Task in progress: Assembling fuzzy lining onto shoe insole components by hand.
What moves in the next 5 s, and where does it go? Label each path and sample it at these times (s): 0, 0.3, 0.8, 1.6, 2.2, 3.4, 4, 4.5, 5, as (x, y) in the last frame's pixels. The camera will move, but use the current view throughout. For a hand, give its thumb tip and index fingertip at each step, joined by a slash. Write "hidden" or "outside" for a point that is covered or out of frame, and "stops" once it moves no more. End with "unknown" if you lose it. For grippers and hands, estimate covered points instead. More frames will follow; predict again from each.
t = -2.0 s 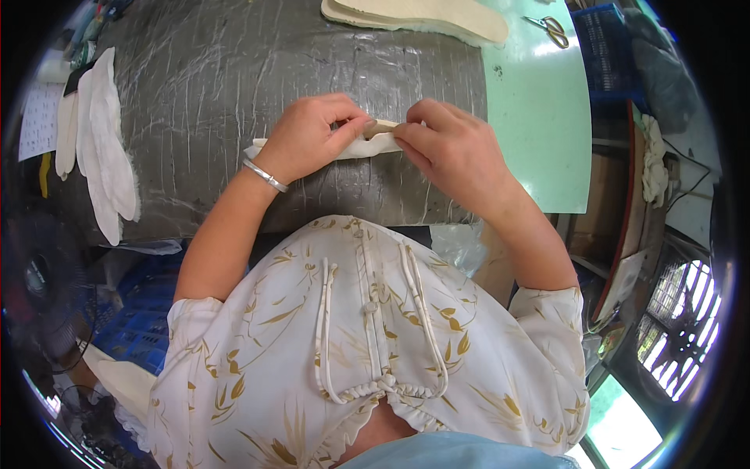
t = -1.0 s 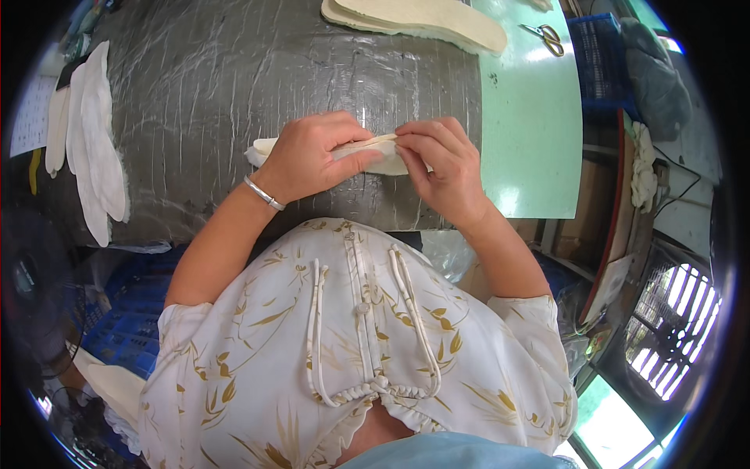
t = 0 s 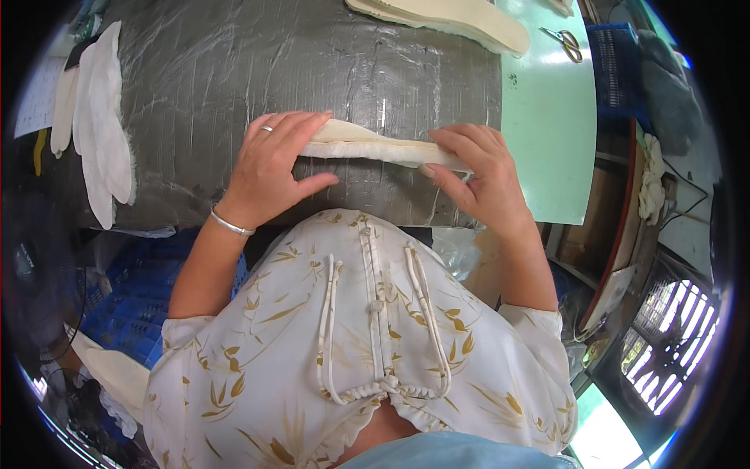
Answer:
cream insole with fuzzy lining: (369, 144) (359, 141) (360, 141) (357, 141) (362, 143) (409, 27) (310, 124) (305, 118) (304, 120)
left hand: (331, 179)/(331, 115) (323, 160)/(323, 120) (317, 141)/(323, 129) (318, 146)/(326, 133) (292, 143)/(299, 117) (349, 80)/(358, 39) (288, 149)/(286, 109) (262, 136)/(272, 116) (274, 131)/(280, 118)
right hand: (429, 168)/(436, 143) (378, 149)/(380, 127) (372, 147)/(374, 141) (343, 146)/(346, 138) (319, 141)/(324, 130) (503, 10)/outside (388, 119)/(382, 107) (347, 131)/(342, 107) (308, 130)/(307, 123)

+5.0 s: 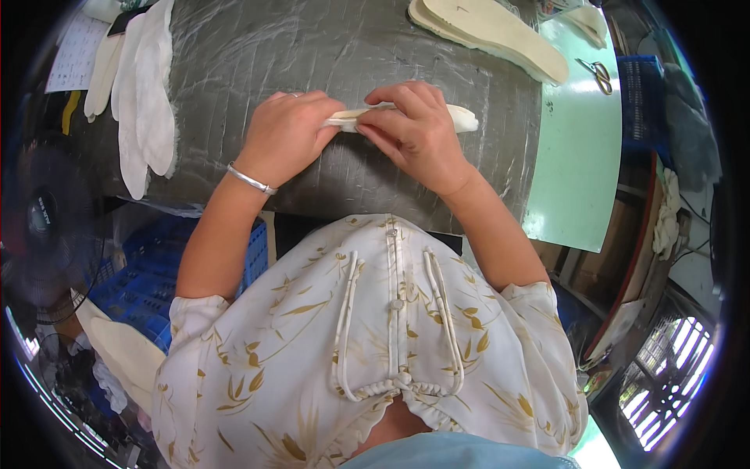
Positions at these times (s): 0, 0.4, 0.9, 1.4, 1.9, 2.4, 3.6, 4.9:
left hand: (333, 126)/(340, 115) (338, 129)/(342, 116) (335, 128)/(343, 117) (349, 126)/(351, 116) (348, 124)/(352, 115) (366, 129)/(366, 122) (379, 119)/(375, 119) (384, 103)/(381, 105)
right hand: (370, 129)/(371, 123) (365, 124)/(372, 120) (391, 124)/(390, 113) (389, 137)/(387, 128) (382, 126)/(389, 122) (417, 130)/(419, 105) (412, 137)/(417, 135) (415, 132)/(409, 113)

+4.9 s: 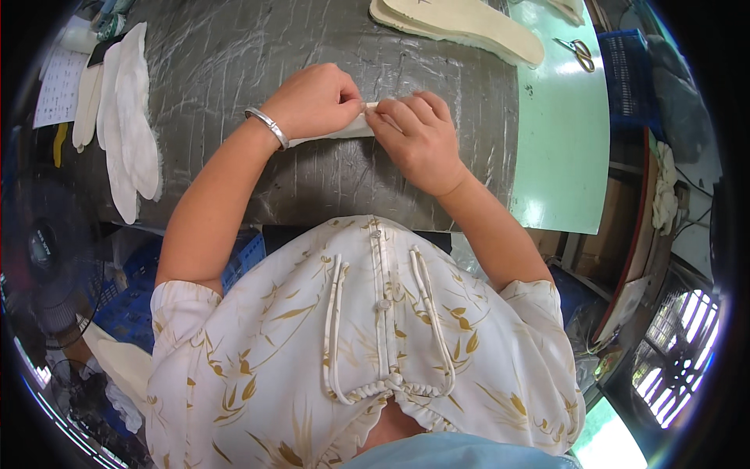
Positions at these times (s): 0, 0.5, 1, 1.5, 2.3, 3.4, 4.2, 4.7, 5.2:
cream insole with fuzzy lining: (346, 125) (347, 115) (341, 114) (340, 118) (350, 120) (349, 125) (356, 133) stops
left hand: (352, 107)/(350, 109) (341, 82)/(337, 85) (345, 91)/(341, 94) (347, 89)/(340, 92) (329, 121)/(347, 103) (332, 128)/(350, 117) (350, 130)/(357, 121) (349, 131)/(356, 122) (357, 142)/(367, 126)
right hand: (384, 132)/(376, 115) (373, 163)/(370, 149) (369, 112)/(364, 102) (360, 126)/(361, 120) (378, 118)/(381, 112) (375, 131)/(373, 124) (399, 136)/(398, 132) (393, 140)/(399, 136) (397, 139)/(404, 141)

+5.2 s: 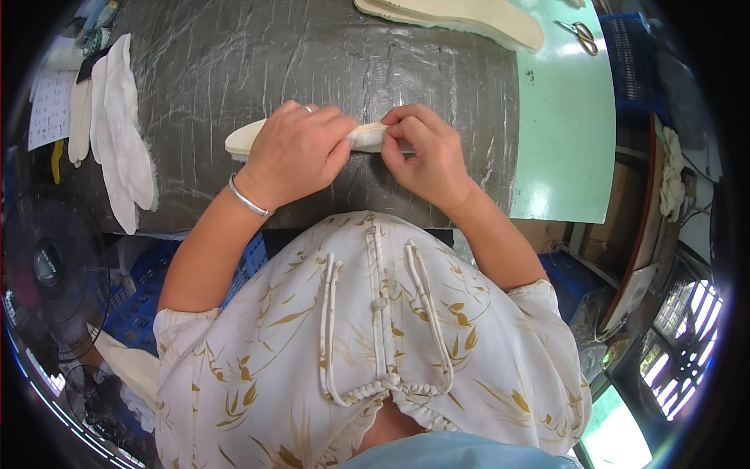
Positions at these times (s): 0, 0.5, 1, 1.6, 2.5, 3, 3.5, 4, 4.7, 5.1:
cream insole with fuzzy lining: (349, 137) (349, 145) (343, 147) (331, 152) (369, 151) (445, 166) (455, 164) (521, 160) (600, 27) outside
left hand: (346, 142)/(356, 124) (358, 139)/(362, 133) (358, 142)/(361, 136) (376, 152)/(377, 140) (377, 144)/(379, 142) (329, 145)/(332, 113) (312, 142)/(328, 120) (320, 105)/(323, 98) outside/(354, 4) outside
right hand: (389, 136)/(396, 138) (405, 143)/(408, 125) (398, 148)/(405, 146) (400, 147)/(402, 122) (421, 168)/(405, 140) (452, 159)/(439, 136) (475, 157)/(465, 142) (501, 129)/(496, 111) (542, 50)/(548, 37) (507, 35)/(507, 27)

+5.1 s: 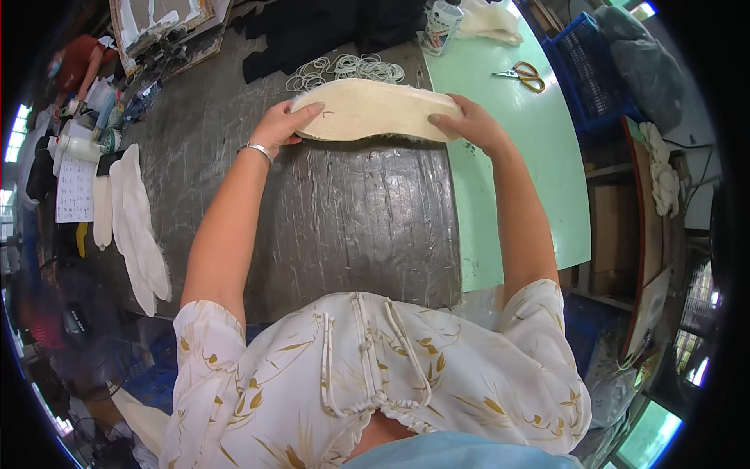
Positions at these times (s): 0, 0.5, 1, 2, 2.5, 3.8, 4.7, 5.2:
cream insole with fuzzy lining: (375, 111) (383, 90) (370, 77) (377, 77) stops
stack of lined cream insoles: (375, 136) (382, 118) (371, 106) (378, 103) stops
white fuzzy insole lining: (141, 225) (141, 225) (141, 225) (155, 216) (172, 208) (211, 139) (350, 183) (350, 183)
white fuzzy insole lining: (130, 258) (130, 258) (130, 258) (130, 258) (130, 258) (130, 258) (130, 258) (178, 274)
left hand: (317, 106)/(302, 108) (337, 141)/(317, 76) (333, 123)/(291, 81) (147, 248)/(144, 248) (163, 236)/(169, 234) (191, 233)/(186, 224) (162, 283)/(153, 283) (199, 287)/(199, 279)
right hand: (434, 117)/(441, 104) (428, 141)/(454, 84) (458, 93)/(461, 64) unknown

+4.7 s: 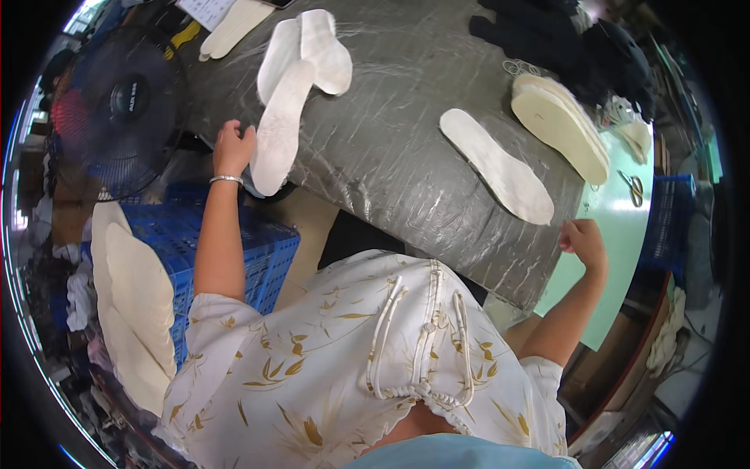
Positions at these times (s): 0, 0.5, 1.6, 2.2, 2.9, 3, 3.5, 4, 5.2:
white fuzzy insole lining: (498, 166) (498, 166) (498, 166) (498, 166) (455, 120) (449, 115) stops
white fuzzy insole lining: (281, 127) (310, 123) (437, 155) (455, 199) (451, 195) (445, 193) (428, 197) stops
white fuzzy insole lining: (277, 59) (277, 59) (300, 76) (289, 73) stops
flat cream insole base: hidden hidden hidden hidden hidden hidden (133, 366) (133, 366) (67, 326)
left hand: (252, 128)/(238, 122) (302, 153)/(303, 147) (315, 63)/(321, 56) (303, 56)/(299, 44) (371, 154)/(375, 142) (362, 157)/(366, 146) (320, 174)/(307, 161) (163, 317)/(147, 326) (40, 357)/(43, 363)
right hand: (566, 221)/(564, 237) (386, 189)/(383, 189) (499, 188)/(499, 190) (517, 250)/(509, 257) (520, 168)/(511, 168) (524, 183)/(521, 184) (522, 222)/(514, 229) (529, 169)/(522, 168) (475, 169)/(469, 165)

